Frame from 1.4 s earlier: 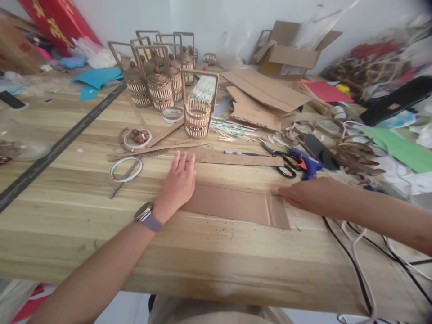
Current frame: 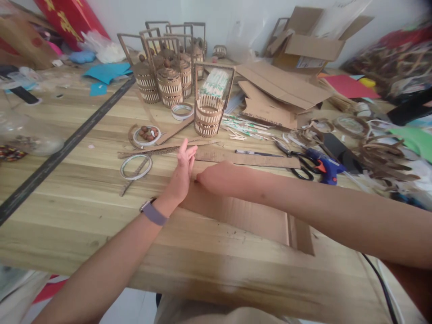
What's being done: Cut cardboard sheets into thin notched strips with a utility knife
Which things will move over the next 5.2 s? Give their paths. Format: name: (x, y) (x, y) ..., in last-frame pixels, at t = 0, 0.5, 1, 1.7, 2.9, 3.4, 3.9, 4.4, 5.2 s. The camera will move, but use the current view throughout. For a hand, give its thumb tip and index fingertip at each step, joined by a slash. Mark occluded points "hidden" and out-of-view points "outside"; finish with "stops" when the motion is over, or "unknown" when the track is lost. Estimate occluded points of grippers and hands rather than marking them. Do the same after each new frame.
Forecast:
cardboard sheet with green print: (240, 212) (239, 212) (241, 212) (241, 211) (231, 224) (234, 223) (224, 220) (216, 214) (206, 203)
black and yellow utility knife: (197, 181) hidden hidden (294, 184) (294, 184) (294, 184) (284, 182) (314, 201) (307, 212)
left hand: (171, 152)/(185, 136) (189, 156)/(197, 142) (223, 218)/(227, 190) (217, 216)/(223, 215) (209, 230)/(207, 227) (226, 244)/(233, 216) (219, 234)/(226, 215) (214, 231)/(219, 211) (198, 218)/(207, 202)
right hand: (217, 183)/(210, 190) (293, 205)/(277, 210) (272, 178)/(272, 173) (284, 218)/(282, 216) (268, 237)/(264, 236) (265, 227)/(251, 213) (294, 191)/(284, 178) (321, 211)/(305, 206) (313, 234)/(299, 210)

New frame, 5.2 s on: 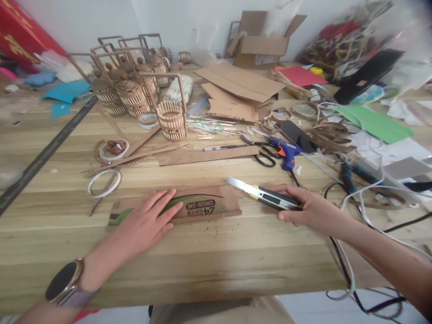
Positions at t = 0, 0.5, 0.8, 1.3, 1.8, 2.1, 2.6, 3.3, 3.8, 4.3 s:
cardboard sheet with green print: (180, 206) (175, 207) (176, 210) (165, 254) (180, 225) (182, 222) (182, 225) stops
black and yellow utility knife: (266, 195) (266, 208) (268, 212) (284, 279) (290, 278) (291, 266) (292, 235) (250, 234) (255, 237) (274, 236)
left hand: (171, 222)/(181, 205) (200, 220)/(215, 205) (190, 218)/(219, 218) (191, 267)/(222, 267) (196, 239)/(229, 250) (200, 236)/(229, 241) (199, 242)/(203, 240) (200, 252)/(208, 243) stops
right hand: (272, 214)/(263, 195) (274, 215)/(257, 196) (281, 218)/(261, 202) (307, 297)/(280, 267) (310, 305)/(286, 269) (310, 286)/(286, 256) (304, 242)/(279, 222) (280, 230)/(248, 225) (290, 234)/(256, 230) (313, 230)/(272, 227)

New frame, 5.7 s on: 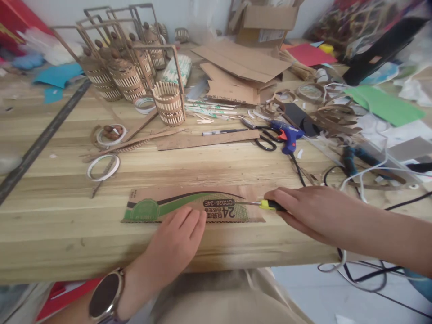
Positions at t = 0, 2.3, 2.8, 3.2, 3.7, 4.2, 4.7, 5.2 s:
cardboard sheet with green print: (192, 203) (194, 209) (195, 210) (199, 228) (185, 192) (187, 190) stops
black and yellow utility knife: (271, 205) (308, 218) (325, 214) (302, 206) (269, 195) (223, 176) (207, 173) (229, 174)
left hand: (196, 225)/(204, 215) (179, 238)/(193, 227) (188, 223)/(186, 224) (186, 217)/(180, 216) (190, 228)/(189, 239) (176, 201)/(184, 183) (173, 198)/(186, 184) (171, 195)/(185, 184)
right hand: (283, 204)/(271, 203) (312, 214)/(304, 221) (319, 206)/(311, 213) unknown

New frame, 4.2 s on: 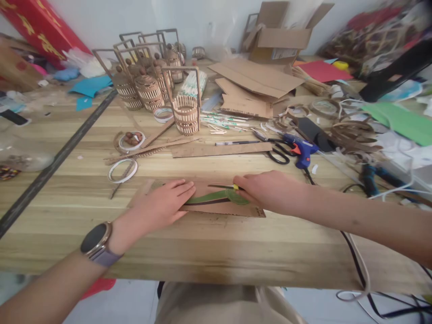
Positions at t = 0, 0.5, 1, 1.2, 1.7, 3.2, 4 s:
cardboard sheet with green print: (199, 198) (198, 196) (198, 197) (197, 198) (196, 197) (259, 248) (187, 155)
black and yellow utility knife: (238, 187) (223, 184) (244, 186) (260, 189) (313, 191) hidden (292, 181)
thin cardboard strip: hidden hidden hidden hidden hidden (287, 213) (265, 212)
left hand: (187, 208)/(195, 190) (184, 205)/(197, 192) (182, 202)/(197, 191) (181, 202)/(196, 192) (179, 202)/(196, 191) (254, 257)/(269, 247) (275, 238)/(269, 232)
right hand: (240, 190)/(243, 191) (237, 189)/(231, 187) (266, 188)/(253, 191) (293, 188)/(273, 193) (317, 191)/(311, 193) (203, 167)/(214, 174) (281, 102)/(276, 108)

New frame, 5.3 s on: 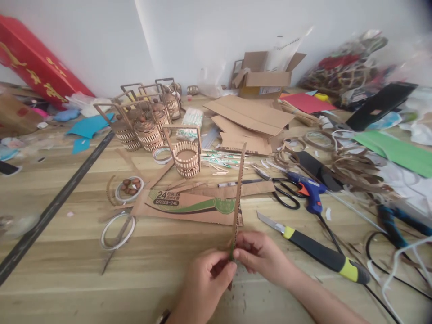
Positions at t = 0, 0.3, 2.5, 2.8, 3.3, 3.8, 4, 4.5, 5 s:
thin cardboard strip: (237, 207) (244, 201) (253, 217) (254, 225) (218, 212) (215, 197) (215, 196) (215, 196) (233, 189)
right hand: (230, 253)/(240, 258) (232, 247)/(239, 252) (251, 246)/(242, 245) (253, 256)/(245, 255) (234, 263)/(234, 260) (233, 268)/(235, 273) (232, 269)/(235, 273) (232, 266)/(240, 277) (237, 258)/(243, 270)

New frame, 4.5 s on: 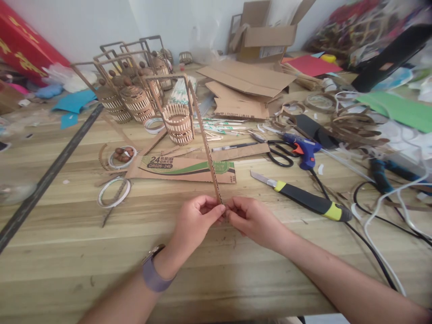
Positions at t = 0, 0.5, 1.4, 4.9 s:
thin cardboard strip: (208, 153) (226, 145) (226, 141) (229, 160)
right hand: (224, 214)/(231, 222) (229, 207)/(234, 215) (229, 209)/(234, 215) unknown

